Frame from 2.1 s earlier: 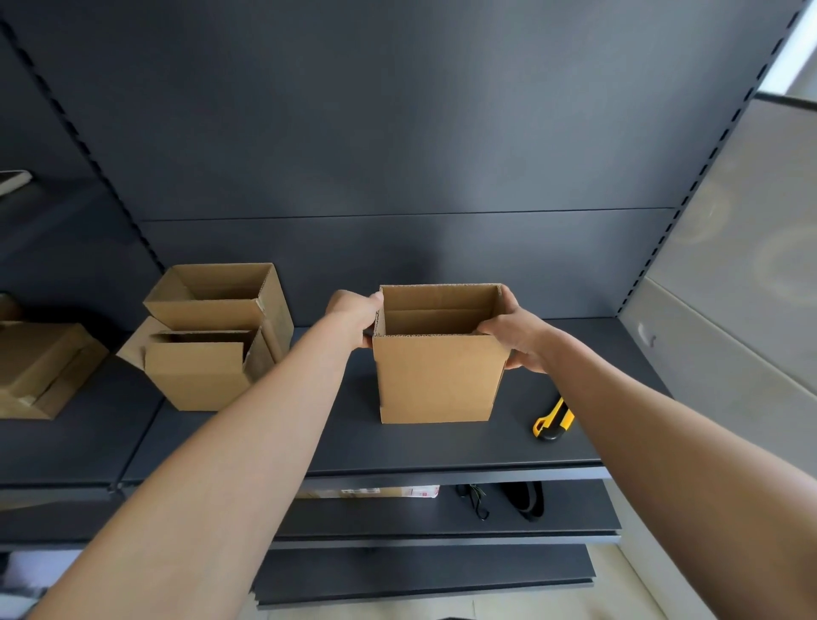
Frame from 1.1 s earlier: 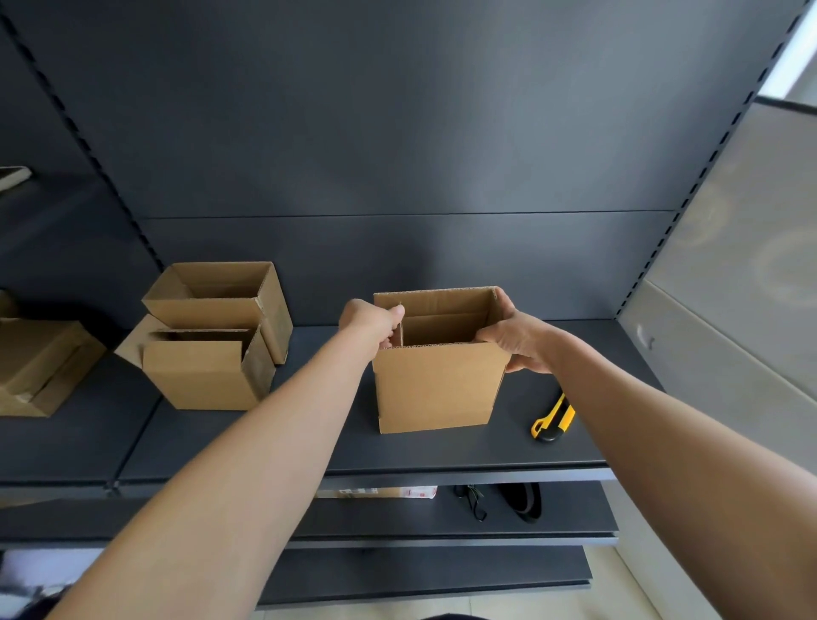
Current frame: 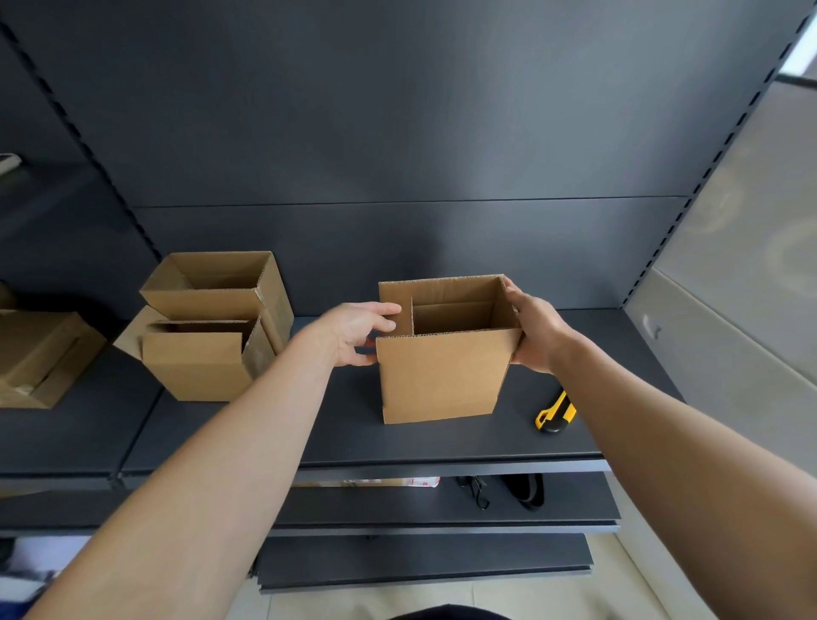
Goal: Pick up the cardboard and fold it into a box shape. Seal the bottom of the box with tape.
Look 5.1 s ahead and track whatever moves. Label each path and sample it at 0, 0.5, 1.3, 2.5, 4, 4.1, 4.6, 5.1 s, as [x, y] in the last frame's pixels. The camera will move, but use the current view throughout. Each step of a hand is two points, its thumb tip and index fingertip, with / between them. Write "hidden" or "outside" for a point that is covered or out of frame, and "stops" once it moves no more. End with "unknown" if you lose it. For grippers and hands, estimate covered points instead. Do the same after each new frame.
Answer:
left hand: [393, 331]/[403, 310] [396, 348]/[407, 315] [422, 336]/[408, 318] [415, 336]/[408, 313] [420, 326]/[407, 327] [419, 325]/[404, 324] [421, 317]/[399, 312] [415, 319]/[390, 296]
right hand: [506, 291]/[486, 286] [507, 296]/[492, 282] [477, 325]/[484, 296] [493, 266]/[483, 299] [470, 326]/[478, 304] [465, 323]/[479, 304] [462, 317]/[480, 303] [516, 326]/[498, 318]

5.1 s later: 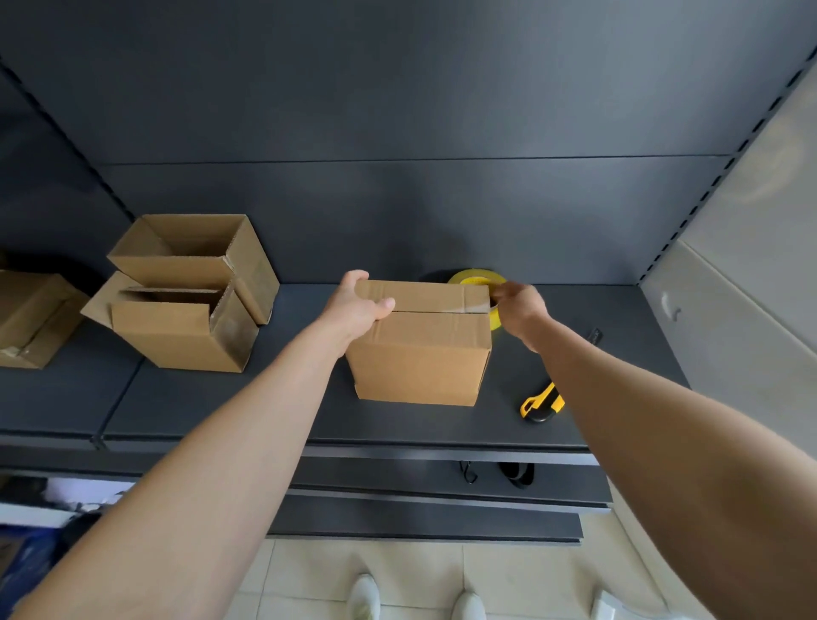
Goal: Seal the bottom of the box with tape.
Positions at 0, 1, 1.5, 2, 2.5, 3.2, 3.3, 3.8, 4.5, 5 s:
yellow packing tape roll: [479, 288] [497, 222] [442, 273] [431, 269] [427, 269] [415, 267] [412, 270] [419, 267] [431, 280] [421, 276]
left hand: [390, 296]/[367, 269] [393, 296]/[381, 275] [394, 296]/[384, 282] [361, 239]/[371, 251] [391, 225]/[375, 249] [369, 227]/[367, 247] [371, 222]/[364, 242] [356, 285]/[369, 279] [362, 238]/[378, 277] [383, 239]/[369, 257]
right hand: [508, 304]/[490, 294] [513, 238]/[519, 240] [431, 247]/[439, 260] [412, 242]/[422, 242] [397, 243]/[418, 239] [369, 244]/[398, 244] [365, 249]/[394, 241] [382, 246]/[403, 243] [388, 236]/[416, 249] [362, 219]/[412, 258]

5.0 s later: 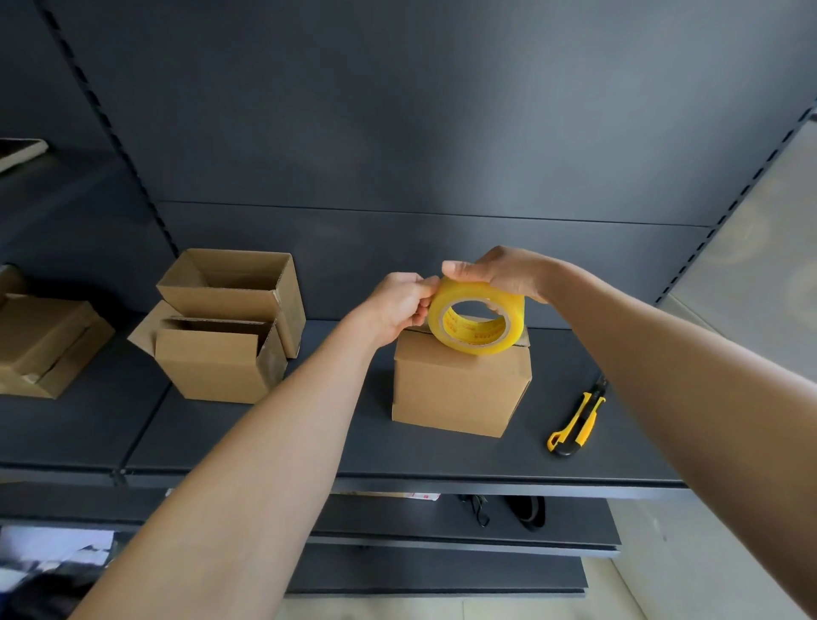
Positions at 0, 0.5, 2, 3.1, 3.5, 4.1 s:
brown cardboard box: [458, 381] [458, 381] [464, 376] [469, 377] [472, 376] [476, 373]
yellow packing tape roll: [476, 314] [459, 306] [475, 324] [482, 319] [486, 314] [546, 316]
left hand: [439, 281]/[430, 296] [416, 301]/[419, 311] [403, 334]/[402, 348] [453, 375]/[430, 302] [456, 378]/[438, 311] [448, 376]/[435, 305]
right hand: [434, 262]/[465, 298] [447, 260]/[457, 289] [422, 303]/[449, 294] [429, 289]/[450, 289] [438, 292]/[472, 292] [487, 293]/[540, 290]

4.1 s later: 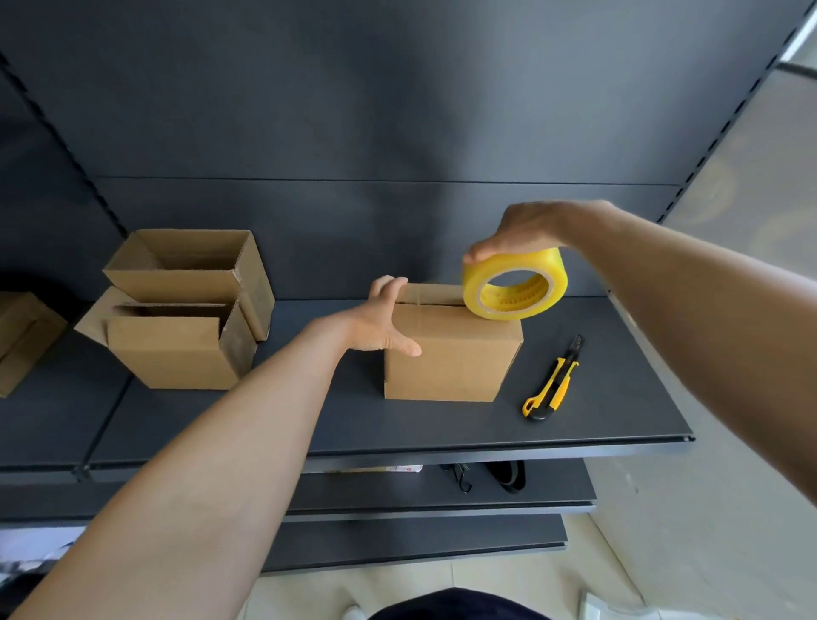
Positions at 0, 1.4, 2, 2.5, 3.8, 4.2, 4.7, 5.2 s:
brown cardboard box: [448, 344] [467, 340] [468, 337] [469, 334] [444, 338] [433, 338] [414, 332] [390, 323]
yellow packing tape roll: [514, 281] [526, 278] [529, 269] [582, 281] [548, 332] [535, 359] [497, 368] [482, 370]
left hand: [420, 349]/[405, 277] [413, 290]/[414, 283] [407, 295]/[412, 285] [412, 295]/[416, 285] [392, 279]/[387, 297] [376, 272]/[379, 304] [408, 271]/[390, 265] [455, 314]/[407, 273]
right hand: [454, 260]/[509, 254] [465, 273]/[497, 254] [478, 269]/[501, 242] [518, 281]/[560, 267] [501, 311]/[523, 305] [485, 323]/[510, 326] [451, 315]/[474, 333] [446, 328]/[465, 354]

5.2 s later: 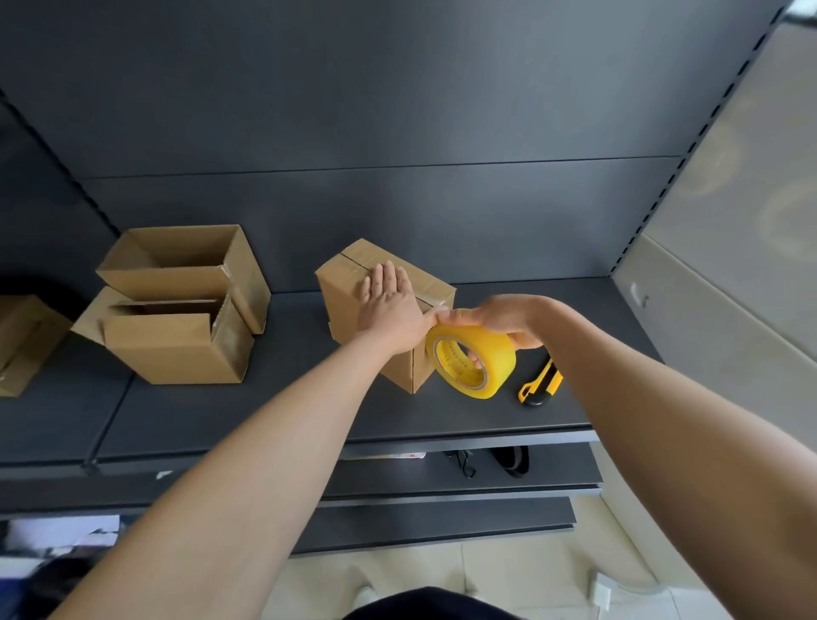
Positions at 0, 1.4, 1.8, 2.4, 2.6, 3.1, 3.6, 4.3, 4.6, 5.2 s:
brown cardboard box: [380, 313] [372, 300] [373, 295] stops
yellow packing tape roll: [471, 358] [433, 376] [428, 372] [426, 368] [427, 368] [435, 366] [430, 370] [412, 374] [423, 390] [481, 374]
yellow and black utility knife: [544, 380] [544, 380] [544, 380] [544, 380] [544, 380] [561, 372] [482, 318] [482, 317] [504, 335] [540, 332]
left hand: [443, 302]/[394, 262] [427, 318]/[389, 252] [413, 315]/[398, 277] [408, 329]/[398, 340] [405, 325]/[393, 339] [397, 325]/[395, 337] [401, 325]/[395, 337] [399, 326]/[385, 341] [420, 340]/[408, 346] [475, 336]/[474, 336]
right hand: [432, 317]/[455, 342] [416, 371]/[426, 365] [403, 351]/[413, 355] [435, 342]/[425, 348] [513, 345]/[517, 351] [544, 360]/[568, 352] [468, 321]/[450, 307] [478, 340]/[442, 313] [488, 349]/[474, 326] [540, 361]/[524, 331]

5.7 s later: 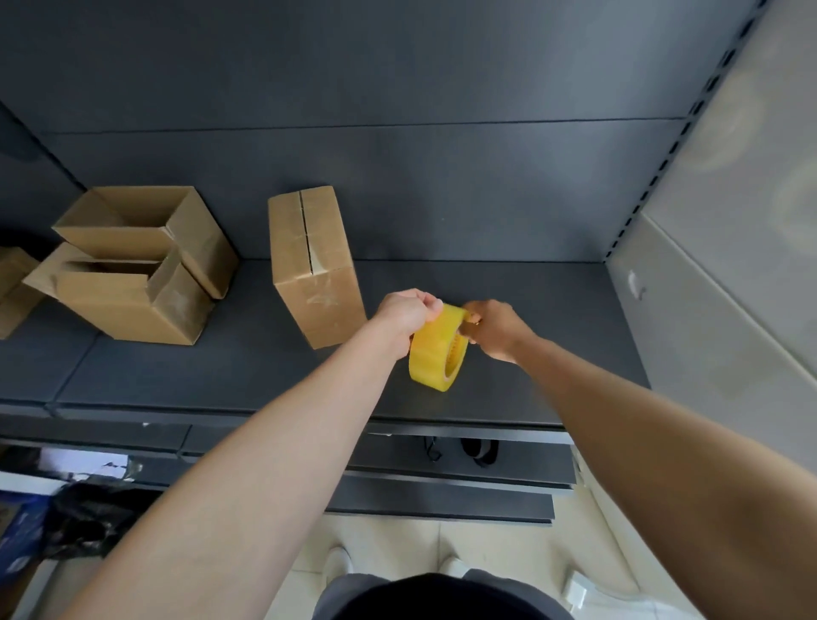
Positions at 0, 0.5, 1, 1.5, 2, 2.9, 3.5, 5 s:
brown cardboard box: [315, 267] [315, 267] [315, 267] [315, 267] [315, 267] [312, 269] [325, 280] [296, 252]
yellow packing tape roll: [439, 348] [479, 357] [477, 362] [472, 362] [460, 350] stops
yellow and black utility knife: [471, 321] [460, 322] [447, 324] stops
left hand: [442, 312]/[440, 311] [472, 315]/[463, 314] [455, 337]/[431, 307] [363, 309]/[377, 298] [259, 249]/[268, 233] [307, 206]/[291, 196] [304, 224]/[285, 228] [226, 278]/[239, 243]
right hand: [456, 326]/[458, 327] [493, 327]/[506, 331] [500, 329]/[505, 330] [479, 324]/[472, 315] [374, 284]/[384, 301] [348, 295]/[341, 292] [371, 250]/[375, 273] [343, 228]/[345, 261]

